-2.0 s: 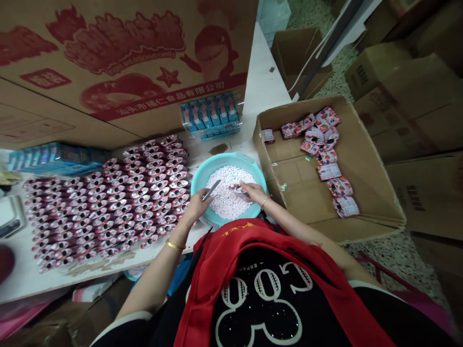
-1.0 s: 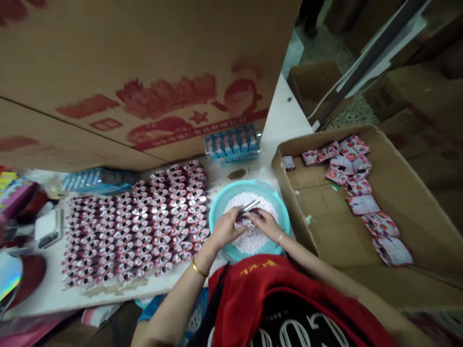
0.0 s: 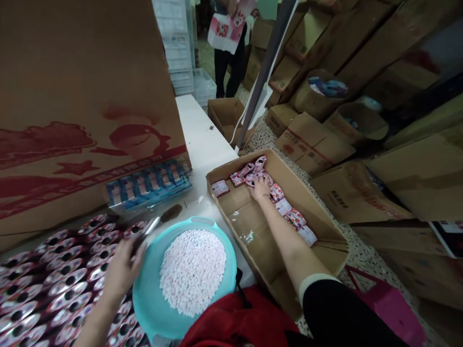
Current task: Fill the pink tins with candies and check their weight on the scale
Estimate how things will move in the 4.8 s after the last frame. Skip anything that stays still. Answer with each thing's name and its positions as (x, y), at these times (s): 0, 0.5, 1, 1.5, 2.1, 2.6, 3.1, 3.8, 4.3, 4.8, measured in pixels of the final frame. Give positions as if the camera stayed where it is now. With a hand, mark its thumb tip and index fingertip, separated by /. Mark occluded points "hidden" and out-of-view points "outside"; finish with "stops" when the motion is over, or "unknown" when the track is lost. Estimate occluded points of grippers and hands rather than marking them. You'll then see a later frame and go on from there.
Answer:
metal scoop: (147, 232) (196, 247) (198, 296) (191, 287) (191, 253) (207, 288) (189, 285) (200, 272) (139, 235) (170, 244)
pink candy tin: (255, 179) (260, 214) (229, 257) (207, 264) (218, 247) (220, 243) (206, 252) (202, 269) (171, 251) (138, 232)
pink candy tin: (264, 199) (264, 199) (264, 199) (264, 199) (264, 199) (264, 199) (264, 199) (264, 199) (264, 198) (263, 211)
left hand: (146, 248)/(144, 235) (190, 260)/(196, 250) (201, 301)/(207, 289) (185, 301)/(192, 296) (185, 269)/(191, 261) (205, 303)/(214, 288) (174, 305)/(187, 290) (194, 300)/(193, 278) (142, 249)/(137, 239) (161, 256)/(162, 245)
right hand: (249, 188)/(254, 177) (255, 221)/(260, 215) (227, 276)/(231, 260) (215, 275)/(206, 266) (216, 262)/(217, 250) (216, 262)/(220, 249) (215, 266)/(206, 258) (206, 279)/(199, 272) (254, 200)/(259, 190) (258, 212)/(262, 201)

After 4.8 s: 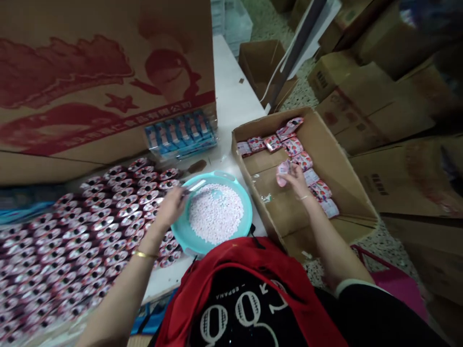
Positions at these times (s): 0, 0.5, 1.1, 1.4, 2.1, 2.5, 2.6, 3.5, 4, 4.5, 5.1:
metal scoop: (194, 187) (222, 222) (207, 218) (212, 215) (193, 217) (222, 222) (223, 221) (206, 220) (199, 208) (160, 166) (169, 173)
pink candy tin: (284, 173) (252, 254) (230, 211) (219, 215) (230, 208) (230, 208) (230, 209) (223, 218) (189, 222) (136, 174) (149, 174)
left hand: (187, 194)/(188, 187) (217, 229)/(226, 223) (196, 228)/(204, 218) (205, 224)/(211, 217) (187, 224)/(193, 225) (219, 230)/(225, 225) (221, 229)/(226, 224) (195, 227)/(199, 224) (193, 220)/(191, 212) (154, 176)/(152, 166) (170, 182)/(167, 176)
right hand: (279, 172)/(285, 164) (260, 270)/(243, 236) (238, 214)/(231, 205) (229, 217)/(221, 208) (235, 210)/(228, 200) (235, 212)/(229, 200) (235, 211)/(229, 200) (230, 216)/(220, 208) (212, 224)/(210, 207) (273, 181)/(273, 178) (291, 178)/(303, 169)

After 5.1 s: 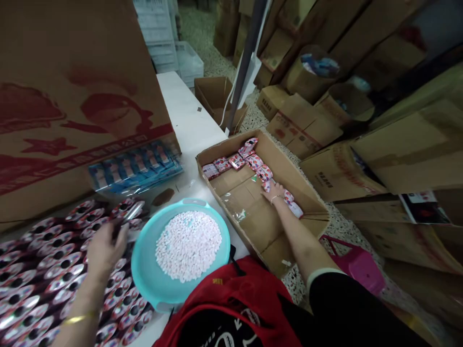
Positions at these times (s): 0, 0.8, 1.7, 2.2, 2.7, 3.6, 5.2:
metal scoop: (130, 215) (203, 253) (185, 252) (190, 257) (194, 260) (184, 257) (194, 240)
pink candy tin: (106, 220) (127, 215) stops
pink candy tin: (271, 187) (227, 231) (202, 239) (203, 237) (208, 230) (201, 243) (200, 251)
left hand: (132, 226)/(128, 219) (202, 263)/(209, 251) (178, 267)/(185, 260) (182, 250)/(190, 239) (201, 265)/(202, 254) (170, 270)/(179, 264) (188, 258)/(188, 258)
right hand: (261, 192)/(269, 181) (234, 231)/(234, 217) (204, 235)/(204, 230) (208, 239)/(206, 223) (212, 240)/(212, 225) (206, 248)/(206, 237) (198, 258)/(200, 242)

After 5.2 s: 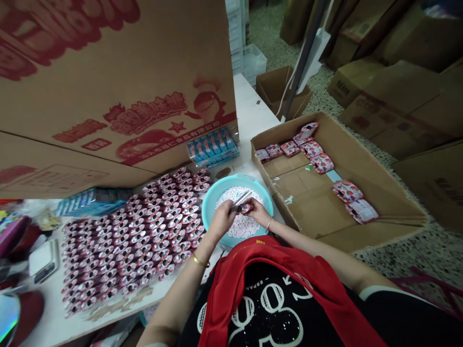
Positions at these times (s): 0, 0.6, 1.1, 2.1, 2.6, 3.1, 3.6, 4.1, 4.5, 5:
metal scoop: (241, 199) (204, 186) (200, 187) (244, 221) (233, 213) (232, 196) (245, 218) (244, 221) (231, 205) (231, 204)
pink candy tin: (245, 207) (198, 193) hidden hidden hidden hidden hidden hidden hidden hidden
pink candy tin: (362, 211) (362, 211) (370, 200) (274, 199) (255, 199) (250, 200) (255, 194) (251, 196) (244, 199) (247, 200)
left hand: (236, 210)/(236, 210) (204, 196)/(202, 188) (200, 191)/(200, 189) (244, 226)/(250, 222) (228, 220)/(232, 212) (223, 205)/(228, 202) (243, 221)/(246, 223) (236, 221)/(242, 221) (223, 210)/(228, 210) (227, 210)/(225, 209)
right hand: (242, 213)/(245, 204) (230, 202)/(230, 187) (343, 190)/(356, 185) (287, 194)/(281, 195) (255, 196)/(258, 195) (255, 195)/(255, 196) (260, 189)/(261, 192) (257, 192)/(259, 194) (249, 195)/(250, 195) (250, 195)/(251, 197)

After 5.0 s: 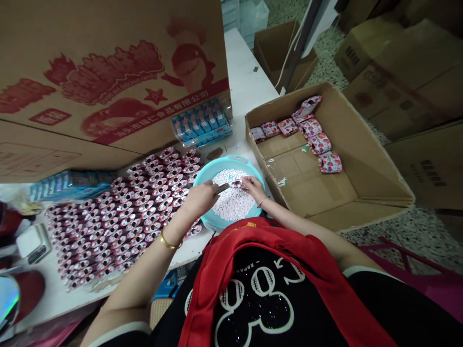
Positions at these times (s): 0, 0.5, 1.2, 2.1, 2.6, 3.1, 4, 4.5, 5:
metal scoop: (221, 188) (239, 200) (227, 191) (178, 248) (219, 196) (235, 197) (227, 194) (215, 180) (225, 182)
pink candy tin: (238, 184) (241, 183) (235, 188) (174, 256) hidden hidden hidden hidden hidden
pink candy tin: (330, 163) (330, 163) (330, 163) (330, 163) (326, 158) (323, 159) (243, 187) (242, 184) (247, 181)
left hand: (217, 195)/(215, 193) (238, 205)/(242, 202) (218, 195)/(221, 195) (180, 253)/(177, 247) (216, 206)/(217, 199) (232, 200)/(238, 199) (218, 200)/(224, 196) (207, 187)/(213, 184) (220, 194)/(226, 191)
right hand: (242, 178)/(242, 180) (243, 177)/(244, 179) (237, 183)/(238, 185) (253, 189)/(252, 188) (316, 162)/(336, 153) (325, 157)/(320, 157) (240, 186)/(245, 182) (248, 178)/(250, 179) (253, 174)/(255, 176)

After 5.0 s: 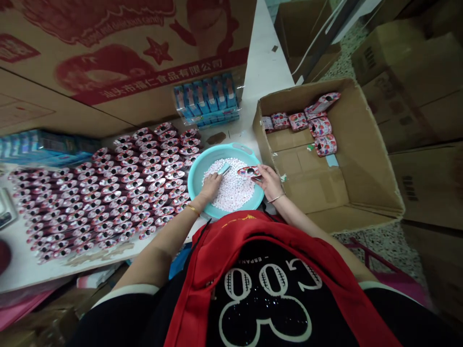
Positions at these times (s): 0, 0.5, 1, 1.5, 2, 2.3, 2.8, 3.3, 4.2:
metal scoop: (223, 170) (236, 193) (229, 190) (230, 174) (216, 183) (231, 194) (227, 200) (221, 208) (223, 224)
pink candy tin: (250, 173) (249, 174) (246, 172) (242, 174) (239, 178) (241, 181) (228, 203) (150, 265) (137, 260)
left hand: (217, 182)/(223, 179) (231, 200)/(239, 198) (217, 194)/(223, 190) (224, 180)/(227, 179) (212, 189)/(213, 186) (225, 200)/(230, 195) (230, 210)/(226, 189) (159, 265)/(153, 258) (212, 221)/(221, 212)
right hand: (259, 166)/(259, 168) (259, 167)/(260, 170) (251, 166)/(253, 166) (239, 170)/(241, 170) (245, 169)/(246, 175) (247, 172)/(249, 176) (229, 194)/(232, 196) (242, 237)/(251, 238) (237, 240)/(239, 232)

